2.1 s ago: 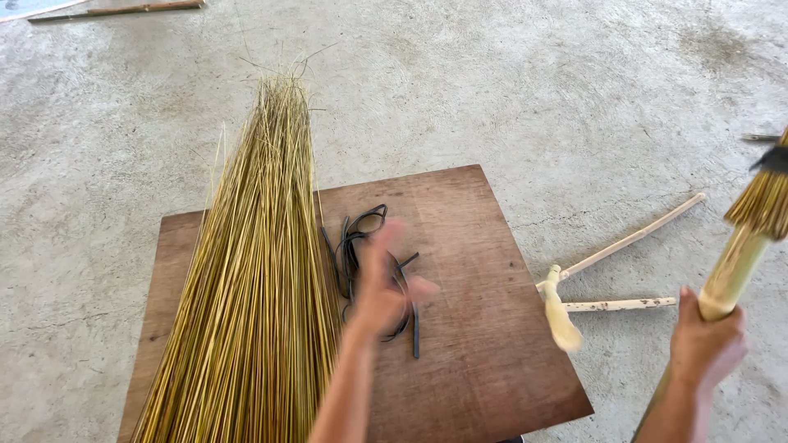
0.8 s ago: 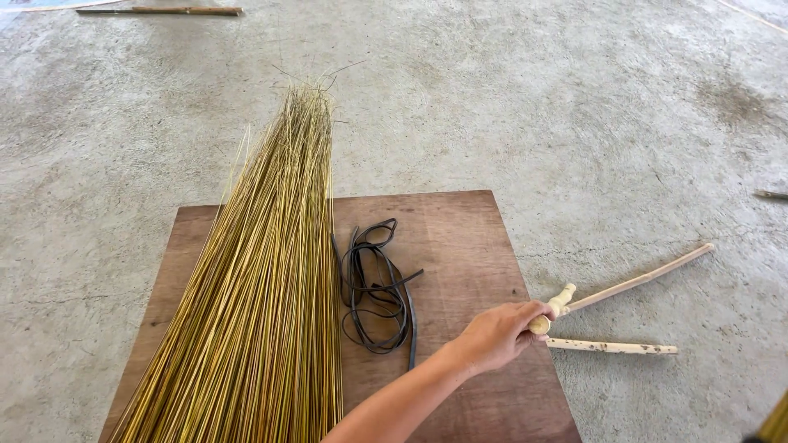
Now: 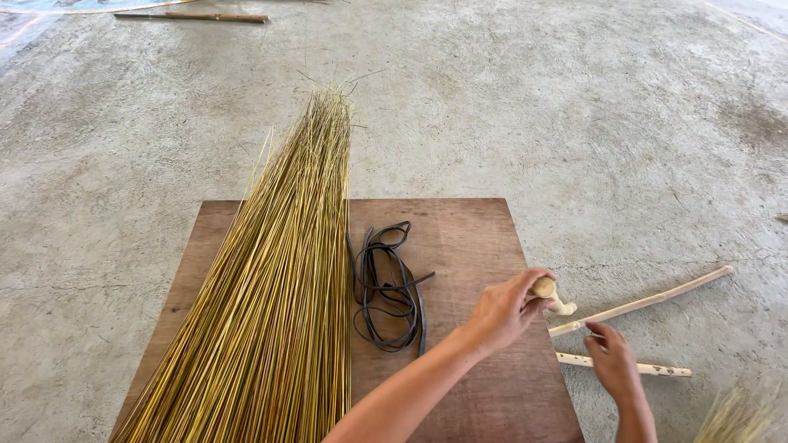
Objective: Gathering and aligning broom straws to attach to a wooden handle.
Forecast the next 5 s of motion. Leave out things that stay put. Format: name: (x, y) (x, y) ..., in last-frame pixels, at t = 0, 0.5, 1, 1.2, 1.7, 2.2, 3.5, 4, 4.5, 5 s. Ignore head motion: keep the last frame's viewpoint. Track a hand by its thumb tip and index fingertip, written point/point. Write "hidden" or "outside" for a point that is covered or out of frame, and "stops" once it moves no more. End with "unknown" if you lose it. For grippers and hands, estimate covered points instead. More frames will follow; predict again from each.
thick pale wooden handle: (553, 297) (548, 266) (554, 263) (555, 268) (557, 268) (553, 266) (544, 262) stops
black rubber strips: (389, 289) (389, 289) (389, 289) (389, 289) (389, 289) (394, 287) (436, 273) (442, 277) (444, 266) (444, 272)
left hand: (551, 300)/(553, 276) (556, 250)/(551, 215) (525, 258)/(520, 234) (479, 273)/(479, 263) (381, 331)/(376, 263) (363, 300)/(368, 293) (428, 278)/(420, 258) (338, 271)/(332, 262) (340, 273)/(331, 281) (340, 266)/(334, 281)
right hand: (592, 335)/(593, 322) (556, 303)/(554, 277) (543, 287)/(549, 280) (544, 290)/(547, 282) (544, 304)/(551, 282) (541, 317)/(556, 287) (432, 313)/(443, 260) (375, 368)/(363, 330) (395, 299)/(416, 263) (372, 292)/(383, 257)

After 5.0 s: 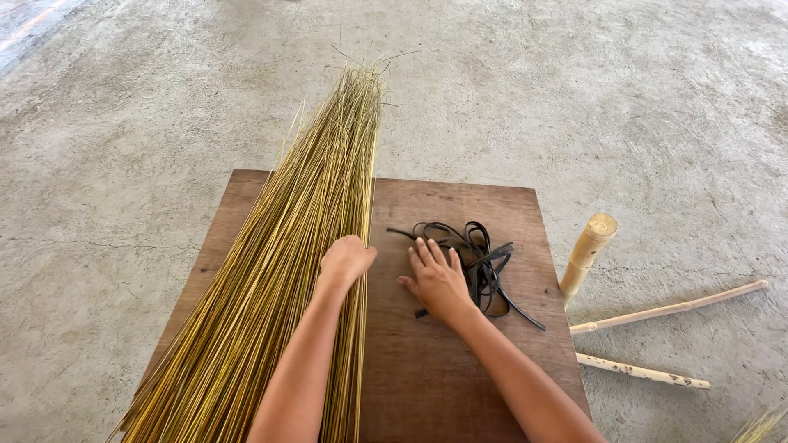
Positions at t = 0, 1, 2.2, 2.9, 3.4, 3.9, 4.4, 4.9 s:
black rubber strips: (478, 265) (459, 272) stops
gathered bundle of straws: hidden (393, 281) (505, 137) (487, 145) (450, 143) (449, 139) (472, 138) (412, 152)
small pinch of straws: hidden hidden hidden hidden hidden (369, 236) (369, 246) (378, 197)
left hand: (369, 251)/(362, 266) (360, 230)/(367, 229) (369, 236)/(374, 231) (374, 235)/(379, 235) (365, 258)/(351, 251) (370, 260)/(365, 262) (371, 242)/(375, 246) (379, 193)/(390, 190)
right hand: (399, 279)/(412, 246) (393, 284)/(382, 297) (477, 174)/(459, 207) (431, 219)/(433, 248) (422, 230)/(424, 258) (418, 232)/(421, 259) (428, 225)/(430, 254) (396, 241)/(386, 266)

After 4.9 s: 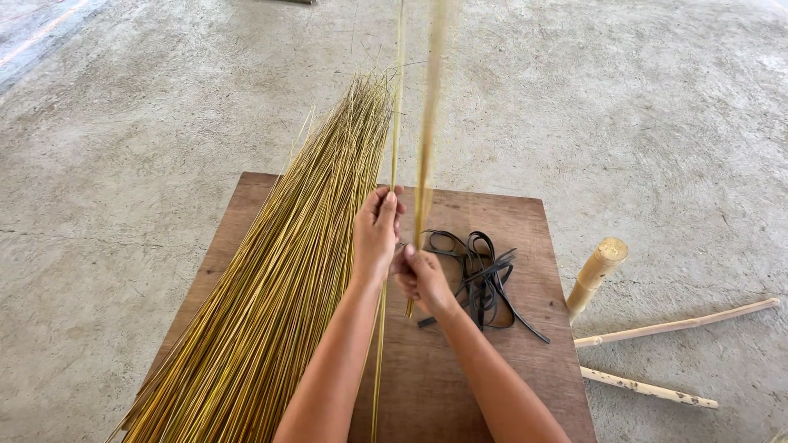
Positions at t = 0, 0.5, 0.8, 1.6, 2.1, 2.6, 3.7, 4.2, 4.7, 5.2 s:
gathered bundle of straws: (426, 160) (370, 201) (473, 153) (499, 152) (462, 151) (467, 153) (474, 168) (443, 156) (468, 157) (474, 158)
left hand: (392, 199)/(403, 196) (366, 172)/(374, 169) (387, 233)/(369, 224) (365, 263)/(362, 267) (366, 266)/(366, 270) (386, 250)/(387, 255) (380, 236)/(393, 240) (430, 210)/(451, 195) (418, 190)/(420, 196) (353, 264)/(352, 266)
right hand: (407, 247)/(397, 272) (367, 276)/(360, 292) (443, 199)/(426, 220) (428, 236)/(431, 268) (424, 238)/(431, 266) (424, 236)/(431, 263) (450, 198)/(432, 216) (405, 257)/(404, 276) (419, 231)/(411, 248) (429, 226)/(417, 247)

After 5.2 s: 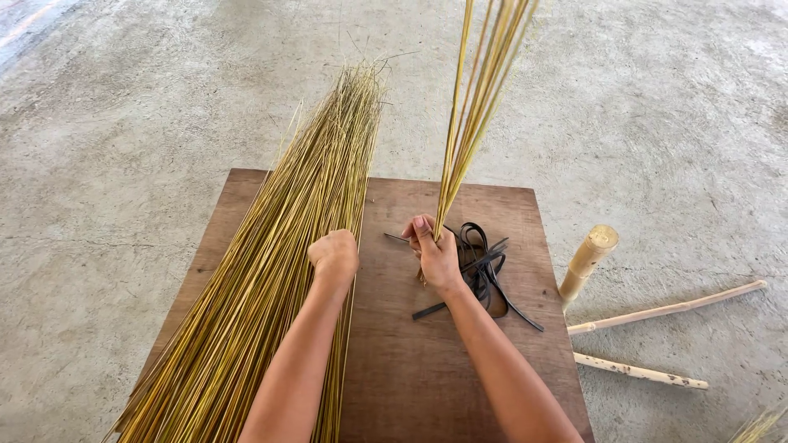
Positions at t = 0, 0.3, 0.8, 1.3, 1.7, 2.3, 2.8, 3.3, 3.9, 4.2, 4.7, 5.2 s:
gathered bundle of straws: (461, 148) (445, 147) (474, 145) (474, 141) (468, 141) (494, 138) (494, 140) (494, 141) (437, 137) (458, 137) (461, 135) (467, 135)
small pinch of straws: hidden hidden (356, 239) (355, 222) (355, 196) (356, 174) (303, 162) (347, 125) (401, 124) (412, 123) hidden hidden
left hand: (345, 258)/(344, 260) (350, 247)/(344, 263) (359, 231)/(371, 240) (361, 212)/(376, 212) (355, 195)/(376, 190) (343, 83)/(383, 70) (238, 29)/(290, 41) (310, 45)/(362, 66) (405, 145)/(420, 159) (412, 146)/(434, 161) (453, 177)/(464, 186) (440, 180)/(464, 186)
right hand: (417, 217)/(406, 238) (415, 217)/(405, 238) (428, 209)/(415, 230) (427, 209)/(414, 231) (426, 210)/(412, 230) (435, 206)/(419, 227) (436, 207)/(420, 229) (436, 209)/(421, 231) (411, 217)/(403, 216) (414, 223)/(406, 240) (395, 233)/(397, 226) (411, 228)/(410, 239)

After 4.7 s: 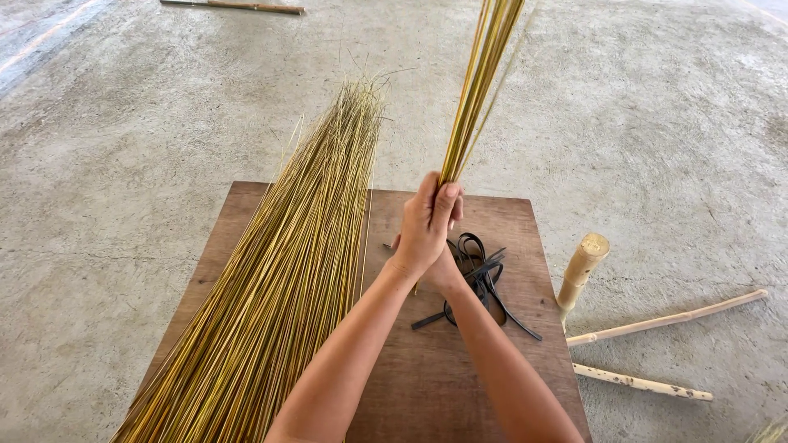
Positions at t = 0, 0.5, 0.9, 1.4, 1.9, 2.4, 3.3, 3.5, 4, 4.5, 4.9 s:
gathered bundle of straws: (458, 148) (464, 148) (476, 152) (441, 153) (462, 156) (455, 157) (462, 157) (421, 152) (440, 152) (454, 150) (449, 153)
small pinch of straws: hidden hidden hidden hidden (354, 252) (358, 216) (379, 137) hidden hidden hidden hidden
left hand: (451, 189)/(461, 197) (438, 191)/(462, 197) (378, 258)/(357, 247) (360, 266)/(360, 264) (363, 254)/(356, 262) (359, 208)/(372, 213) (384, 133)/(402, 137) (411, 156)/(428, 149) (434, 158)/(453, 146) (449, 184)/(466, 184) (402, 197)/(430, 212)
right hand: (394, 243)/(396, 236) (410, 238)/(409, 249) (421, 215)/(407, 237) (411, 228)/(402, 249) (418, 222)/(406, 239) (415, 223)/(405, 242) (417, 221)/(405, 238) (410, 238)/(407, 252) (386, 257)/(391, 247) (395, 248)/(395, 240) (403, 245)/(406, 266)

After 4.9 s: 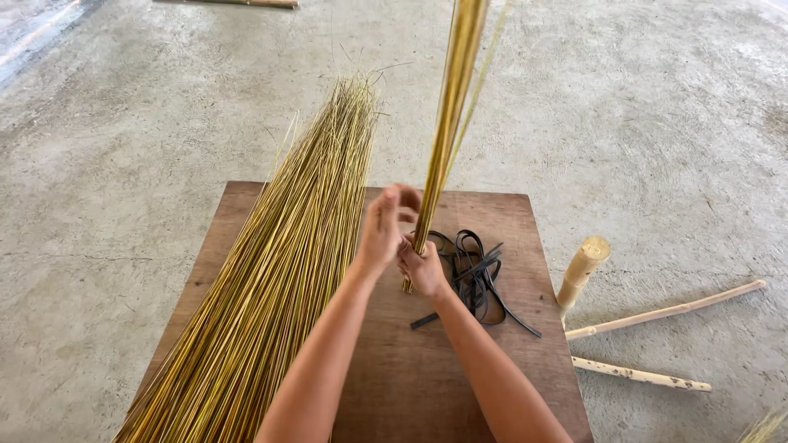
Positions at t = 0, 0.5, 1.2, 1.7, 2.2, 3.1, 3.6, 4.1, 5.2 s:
thick pale wooden handle: (577, 276) (577, 276) (577, 276) (577, 276) (614, 402) (548, 244) (552, 237) (544, 231) (546, 234)
gathered bundle of straws: (442, 148) (454, 149) (459, 153) (442, 149) (424, 150) (437, 147) (442, 143) (447, 143) (456, 149)
left hand: (394, 194)/(423, 208) (354, 257)/(340, 246) (345, 263)/(346, 263) (599, 409)/(647, 347) (617, 434)/(641, 402) (560, 201)/(578, 168) (574, 173)/(596, 148) (552, 175)/(555, 135) (347, 243)/(338, 237)
right hand: (398, 241)/(401, 262) (398, 230)/(389, 248) (402, 223)/(391, 244) (395, 228)/(387, 246) (389, 231)/(380, 248) (394, 220)/(385, 238) (395, 221)/(386, 239) stops

